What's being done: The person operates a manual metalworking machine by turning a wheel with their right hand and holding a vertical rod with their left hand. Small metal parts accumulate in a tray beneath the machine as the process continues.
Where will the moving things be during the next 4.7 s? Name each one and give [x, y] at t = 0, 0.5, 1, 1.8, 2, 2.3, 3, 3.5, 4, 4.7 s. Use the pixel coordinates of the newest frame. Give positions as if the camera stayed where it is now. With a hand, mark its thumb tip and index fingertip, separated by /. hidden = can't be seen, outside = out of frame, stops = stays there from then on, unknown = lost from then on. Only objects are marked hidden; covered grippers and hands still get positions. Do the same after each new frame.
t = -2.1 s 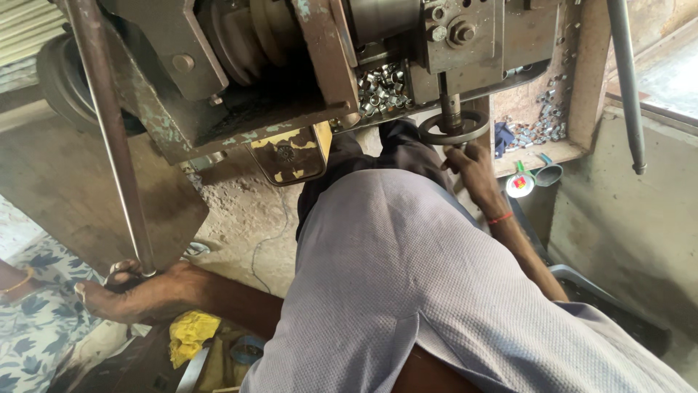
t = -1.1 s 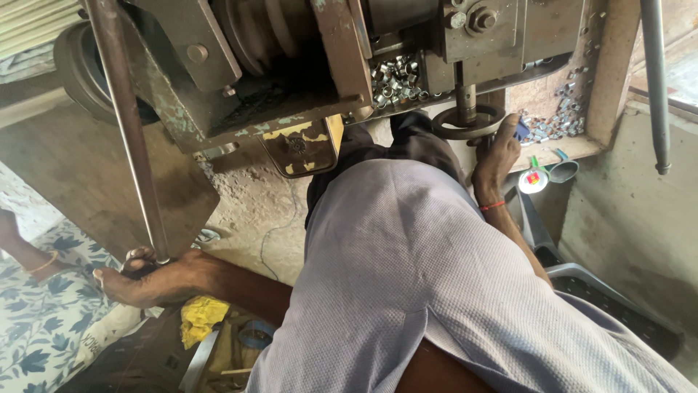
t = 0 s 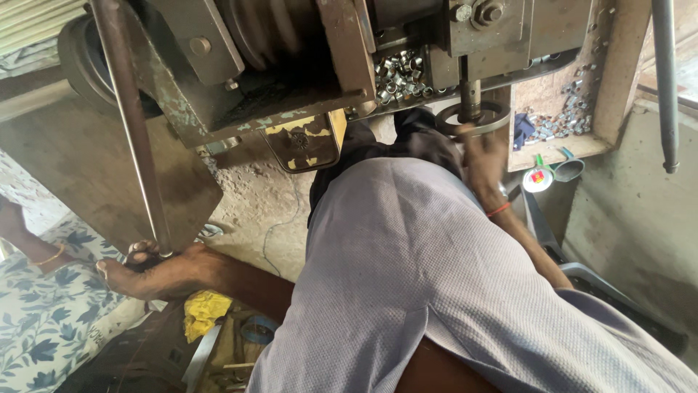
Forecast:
left hand: [100, 269]/[108, 257] [106, 275]/[100, 263] [117, 286]/[106, 266] [100, 270]/[101, 258] [101, 273]/[100, 260] [101, 275]/[101, 263] [107, 271]/[121, 263] [103, 278]/[103, 259] [98, 273]/[104, 259] [103, 272]/[112, 256]
right hand: [470, 130]/[462, 142] [449, 143]/[448, 145] [444, 120]/[447, 117] [523, 104]/[485, 111] [539, 98]/[499, 121] [528, 99]/[493, 128] [461, 131]/[455, 125] [481, 135]/[474, 128] [518, 108]/[485, 107] [442, 124]/[440, 126]

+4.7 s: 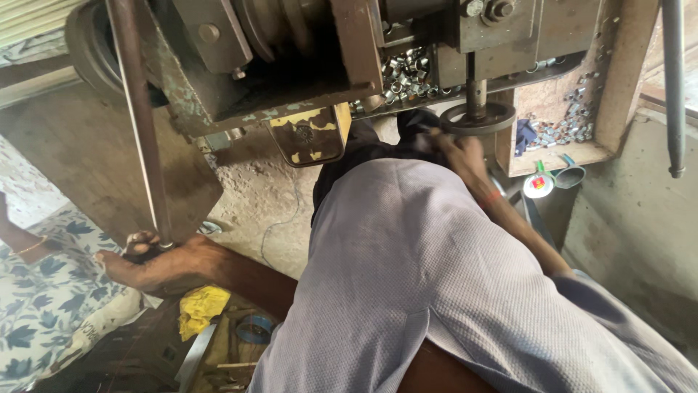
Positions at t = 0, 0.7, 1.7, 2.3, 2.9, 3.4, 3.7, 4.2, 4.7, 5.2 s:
right hand: [447, 128]/[444, 130] [462, 126]/[460, 119] [539, 101]/[494, 113] [494, 125]/[485, 124] [442, 132]/[437, 125] [472, 124]/[463, 139] [542, 101]/[494, 112] [483, 124]/[476, 138] [454, 144]/[449, 148] [457, 141]/[450, 132]

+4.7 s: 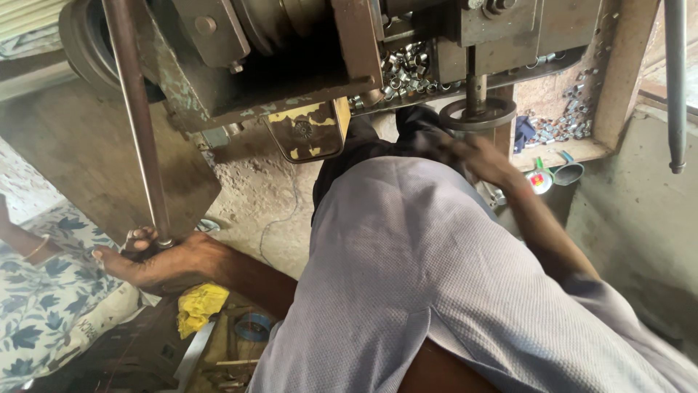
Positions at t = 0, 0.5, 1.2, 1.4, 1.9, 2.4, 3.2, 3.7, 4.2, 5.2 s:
right hand: [458, 144]/[452, 148] [461, 141]/[454, 132] [542, 101]/[495, 114] [546, 101]/[502, 123] [455, 118]/[453, 114] [470, 126]/[462, 118] [496, 117]/[481, 131] [545, 97]/[498, 116] [495, 111]/[482, 123] [457, 126]/[456, 123]

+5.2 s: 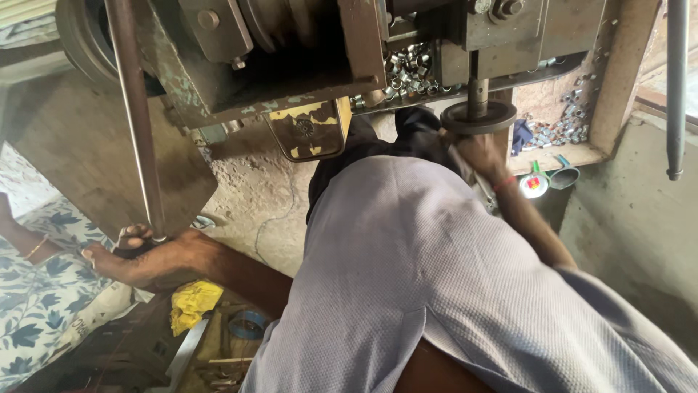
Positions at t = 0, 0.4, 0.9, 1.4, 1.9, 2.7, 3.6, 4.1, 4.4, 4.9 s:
long steel lever rod with black knob: [137, 118] [141, 118] [145, 119] [137, 119] [144, 118] [141, 119] [141, 123] [149, 125] stops
left hand: [95, 265]/[89, 241] [95, 259]/[90, 242] [101, 257]/[97, 241] [99, 255]/[99, 236] [99, 265]/[94, 241] [97, 260]/[94, 243] [99, 250]/[117, 245] [98, 257]/[99, 241] [98, 259]/[97, 240] [102, 262]/[103, 239]
right hand: [455, 127]/[454, 124] [544, 100]/[496, 109] [470, 125]/[455, 140] [450, 149]/[442, 152] [470, 142]/[463, 138] [546, 100]/[497, 112] [452, 145]/[446, 141] [474, 145]/[467, 134] [454, 136]/[449, 136] [551, 100]/[502, 114]

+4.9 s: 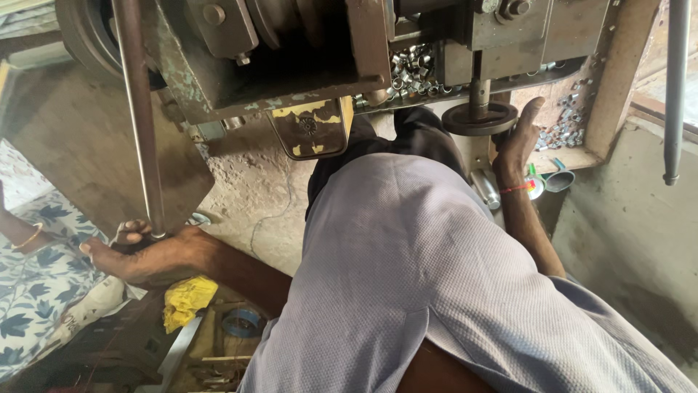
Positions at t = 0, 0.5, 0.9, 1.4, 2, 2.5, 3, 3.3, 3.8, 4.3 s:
left hand: [91, 258]/[92, 235] [88, 247]/[86, 235] [90, 242]/[105, 223] [93, 256]/[92, 237] [86, 261]/[85, 239] [86, 260]/[89, 238] [90, 260]/[82, 238] [100, 254]/[105, 236] [88, 257]/[87, 237] [92, 259]/[86, 237]
right hand: [545, 101]/[496, 114] [496, 119]/[484, 124] [497, 144]/[483, 141] [451, 126]/[451, 120] [491, 120]/[474, 129] [536, 99]/[490, 117] [487, 126]/[483, 126] [447, 130]/[443, 127] [485, 138]/[480, 128] [528, 105]/[490, 107]

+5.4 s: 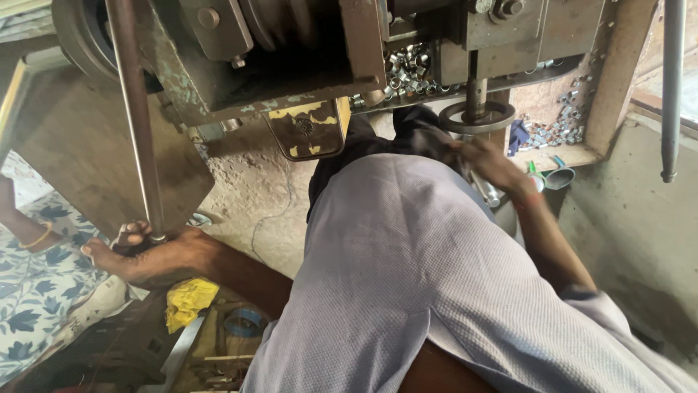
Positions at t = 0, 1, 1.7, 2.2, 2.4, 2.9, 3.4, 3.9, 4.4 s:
right hand: [465, 147]/[457, 151] [497, 113]/[471, 128] [466, 124]/[460, 133] [443, 144]/[438, 144] [472, 125]/[466, 115] [464, 125]/[462, 117] [539, 101]/[492, 109] [483, 125]/[474, 126] [454, 143]/[448, 140]

